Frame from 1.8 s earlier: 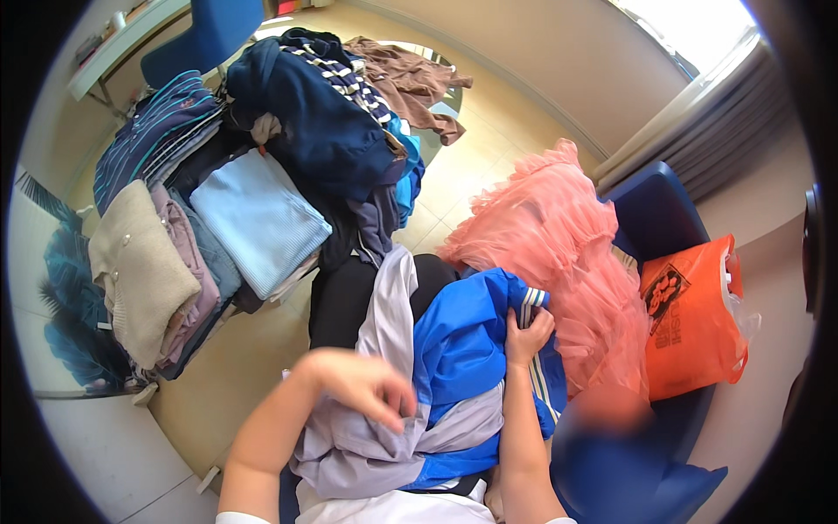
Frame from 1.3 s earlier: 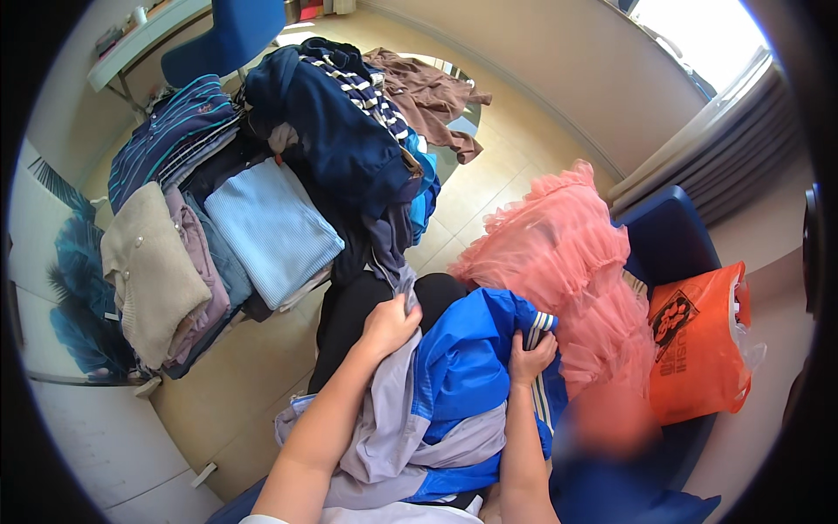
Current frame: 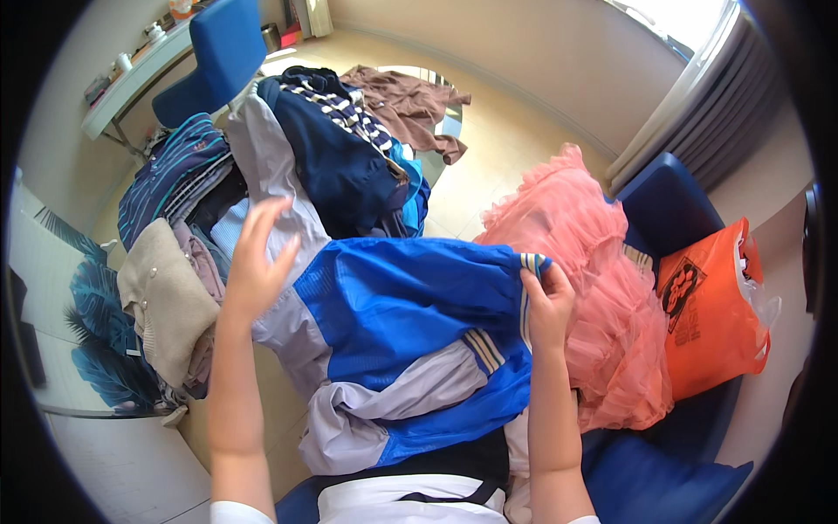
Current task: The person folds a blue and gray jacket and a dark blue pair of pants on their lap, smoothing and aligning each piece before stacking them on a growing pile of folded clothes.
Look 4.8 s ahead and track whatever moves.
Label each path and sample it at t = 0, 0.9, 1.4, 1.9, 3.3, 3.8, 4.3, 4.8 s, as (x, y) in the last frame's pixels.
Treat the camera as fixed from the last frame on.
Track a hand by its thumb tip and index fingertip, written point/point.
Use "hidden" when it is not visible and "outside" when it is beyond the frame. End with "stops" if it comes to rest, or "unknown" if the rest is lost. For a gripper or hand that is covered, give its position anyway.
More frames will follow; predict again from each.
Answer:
blue and gray jacket: (386, 334) (401, 339) (406, 347) (396, 348) (431, 356) (393, 324) (399, 323) (402, 331)
left hand: (296, 240)/(287, 198) (464, 495)/(433, 502) (494, 511)/(494, 501) (302, 430)/(308, 429) (327, 342)/(306, 311) (290, 174)/(300, 159) (427, 335)/(429, 292) (439, 362)/(435, 317)
right hand: (523, 271)/(527, 259) (512, 219)/(524, 197) (536, 360)/(541, 354) (516, 342)/(526, 337) (361, 488)/(350, 452) (334, 480)/(315, 475) (352, 478)/(336, 465) (532, 364)/(542, 357)

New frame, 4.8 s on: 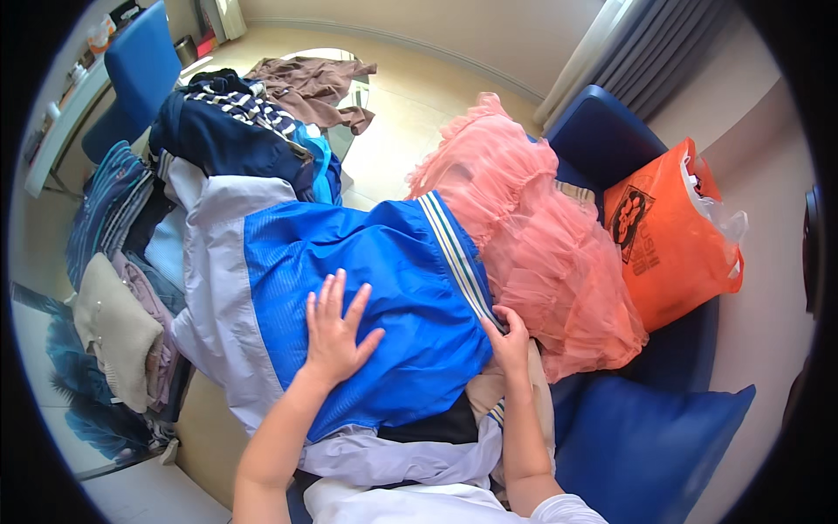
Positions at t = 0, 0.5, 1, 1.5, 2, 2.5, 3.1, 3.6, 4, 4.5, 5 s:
left hand: (381, 333)/(366, 287) (394, 347)/(385, 300) (283, 402)/(253, 371) (250, 417)/(264, 405) (262, 453)/(242, 426) (294, 451)/(287, 436) (254, 401)/(263, 407) (311, 415)/(311, 376) (298, 415)/(302, 395) (295, 410)/(302, 386) (297, 405)/(300, 381)
right hand: (486, 319)/(496, 310) (472, 281)/(479, 283) (498, 323)/(517, 316) (508, 320)/(517, 320) (531, 333)/(543, 311) (468, 389)/(456, 376) (437, 320)/(452, 335) (471, 368)/(469, 362) (476, 378)/(472, 362) (511, 332)/(509, 330) (473, 302)/(478, 302)

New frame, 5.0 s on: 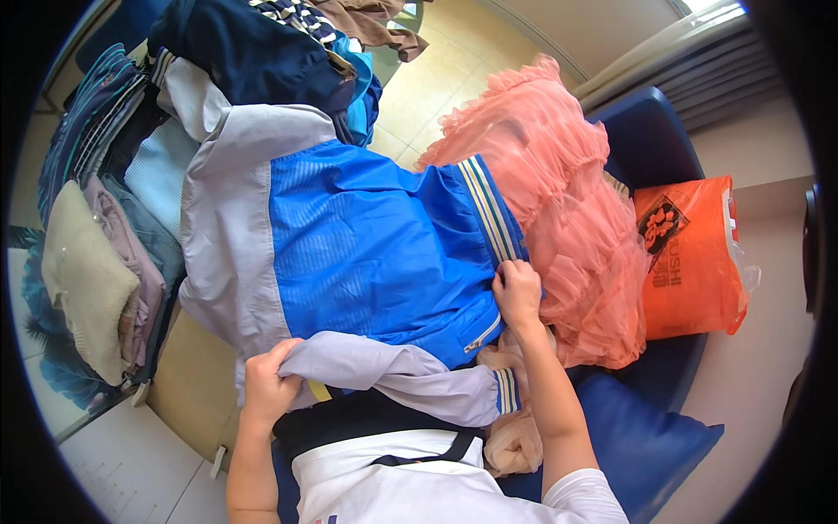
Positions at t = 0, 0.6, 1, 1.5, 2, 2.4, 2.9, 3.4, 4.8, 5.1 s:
blue and gray jacket: (354, 255) (349, 252) (341, 253) (349, 258) (349, 267) (346, 265) (349, 267) (354, 262) (375, 295) (364, 295)
left hand: (296, 368)/(301, 342) (301, 367)/(303, 344) (309, 365)/(305, 342) (314, 364)/(303, 342) (296, 355)/(290, 316) (245, 374)/(244, 377) (257, 383)/(255, 372) (272, 408)/(266, 381) (379, 269)/(384, 233) (417, 304)/(420, 257)
right hand: (497, 272)/(502, 273) (494, 396)/(488, 381) (530, 283)/(546, 284) (481, 272)/(476, 240) (478, 197)/(504, 188) (517, 265)/(528, 271) (499, 295)/(512, 287) (514, 338)/(520, 306) (479, 193)/(478, 177) (500, 191)/(500, 188)

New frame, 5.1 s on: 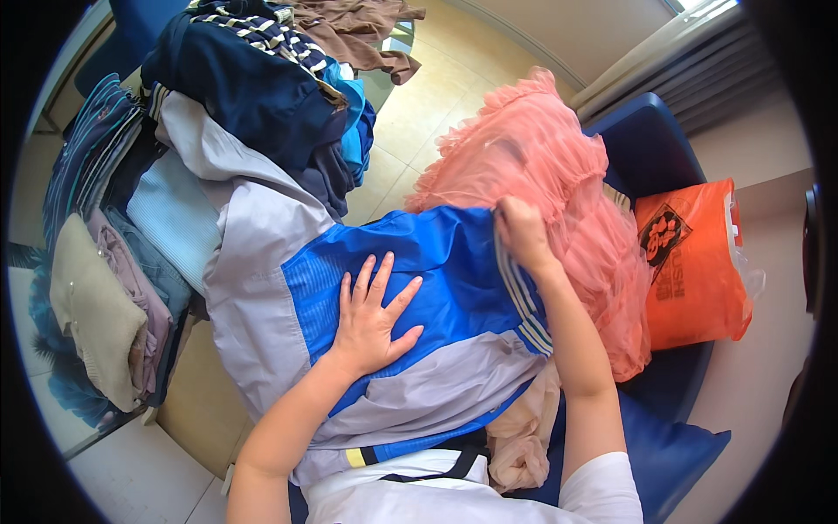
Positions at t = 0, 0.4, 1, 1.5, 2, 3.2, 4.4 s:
blue and gray jacket: (367, 321) (368, 319) (371, 336) (382, 344) (385, 349) (370, 358) (368, 361)
left hand: (419, 330)/(420, 284) (413, 327)/(410, 279) (276, 292)/(255, 265) (263, 340)/(259, 321) (247, 346)/(247, 337) (320, 345)/(303, 324) (309, 412)/(317, 388)
right hand: (499, 212)/(500, 209) (507, 193)/(507, 174) (409, 250)/(401, 223) (464, 284)/(460, 269) (513, 255)/(517, 243) (349, 261)/(357, 232) (499, 353)/(464, 322)

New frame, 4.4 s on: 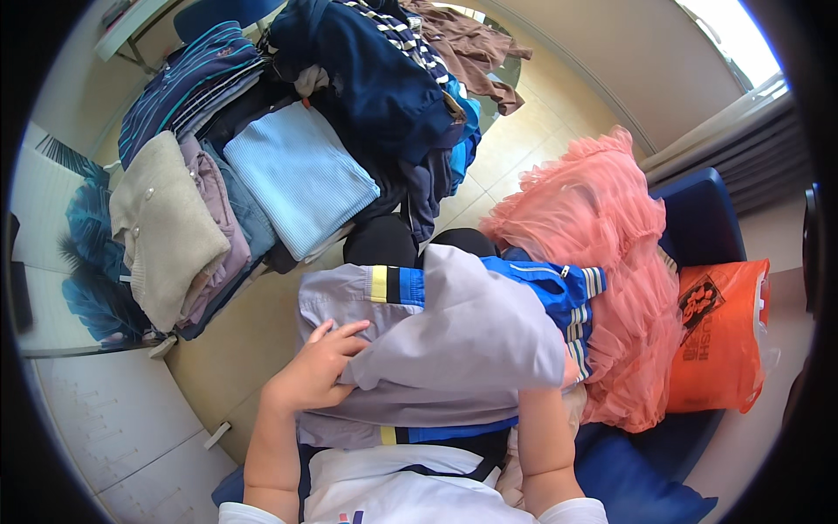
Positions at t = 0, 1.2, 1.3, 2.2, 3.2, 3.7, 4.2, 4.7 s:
blue and gray jacket: (432, 347) (461, 355) (460, 351) (434, 353) (428, 355) (433, 351) (444, 354) (455, 347)
left hand: (355, 384)/(371, 364) (328, 324)/(322, 328) (331, 304)/(327, 310) (382, 388)/(375, 380) (331, 350)/(342, 323) (289, 301)/(286, 301) (331, 317)/(341, 296) (364, 293)/(327, 286)
right hand: (549, 363)/(527, 329) (593, 329)/(594, 311) (593, 314)/(596, 302) (414, 371)/(411, 346) (426, 376)/(414, 362) (425, 372)/(415, 361) (417, 393)/(406, 368) (423, 355)/(433, 320)

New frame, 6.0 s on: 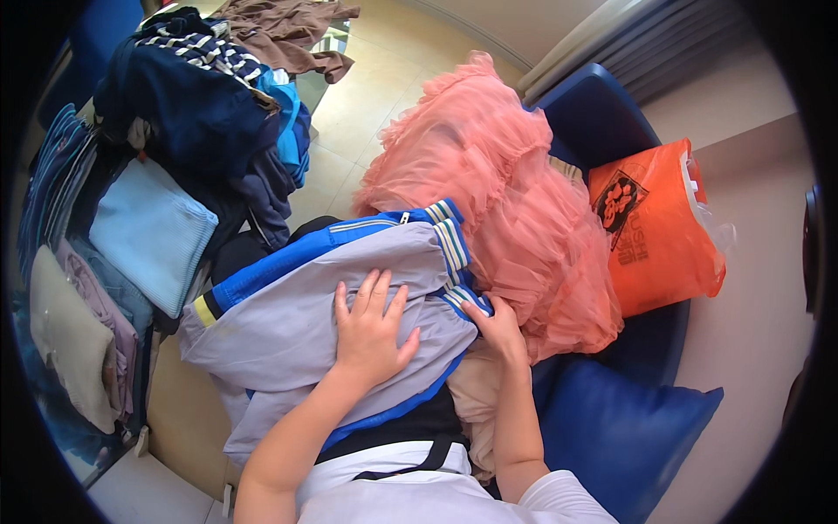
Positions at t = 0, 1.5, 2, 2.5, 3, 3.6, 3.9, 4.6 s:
blue and gray jacket: (340, 327) (356, 322) (367, 323) (317, 341) (311, 349) (314, 345) (317, 342) (340, 344)
left hand: (413, 333)/(403, 291) (435, 353)/(431, 298) (468, 331)/(440, 265) (321, 300)/(359, 282) (351, 407)/(323, 346) (257, 445)/(256, 437) (259, 394)/(247, 383) (429, 311)/(408, 256)
right hand: (467, 302)/(482, 295) (478, 280)/(431, 259) (453, 260)/(417, 231) (331, 302)/(334, 242) (305, 332)/(304, 270) (306, 328)/(299, 273) (319, 353)/(310, 287) (371, 466)/(353, 422)

